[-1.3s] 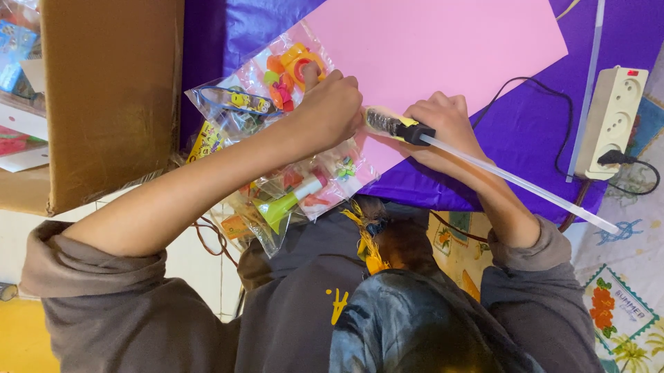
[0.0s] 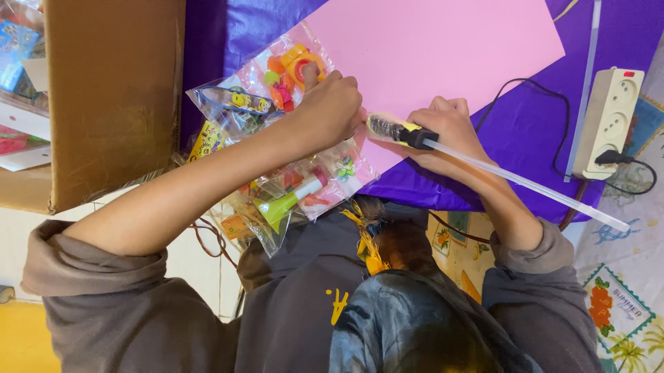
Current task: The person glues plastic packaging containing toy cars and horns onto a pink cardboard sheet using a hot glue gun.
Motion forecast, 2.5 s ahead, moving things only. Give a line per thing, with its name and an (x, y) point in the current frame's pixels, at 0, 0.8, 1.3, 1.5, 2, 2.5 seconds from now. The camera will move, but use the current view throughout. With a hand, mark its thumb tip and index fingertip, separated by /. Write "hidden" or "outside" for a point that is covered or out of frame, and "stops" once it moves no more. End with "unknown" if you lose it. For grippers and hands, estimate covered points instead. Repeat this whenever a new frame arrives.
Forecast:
yellow and black hot glue gun: (402, 133) (405, 136) (402, 142) (418, 140) (440, 112) (431, 88)
left hand: (357, 119)/(348, 115) (353, 119)/(346, 119) (357, 121)/(348, 118) (355, 125)/(353, 117) (357, 140)/(352, 121) (350, 134)/(351, 120)
right hand: (381, 148)/(412, 150) (388, 149)/(418, 152) (411, 155)/(416, 146) (423, 152)/(429, 149) (432, 133)/(433, 126) (405, 108)/(411, 113)

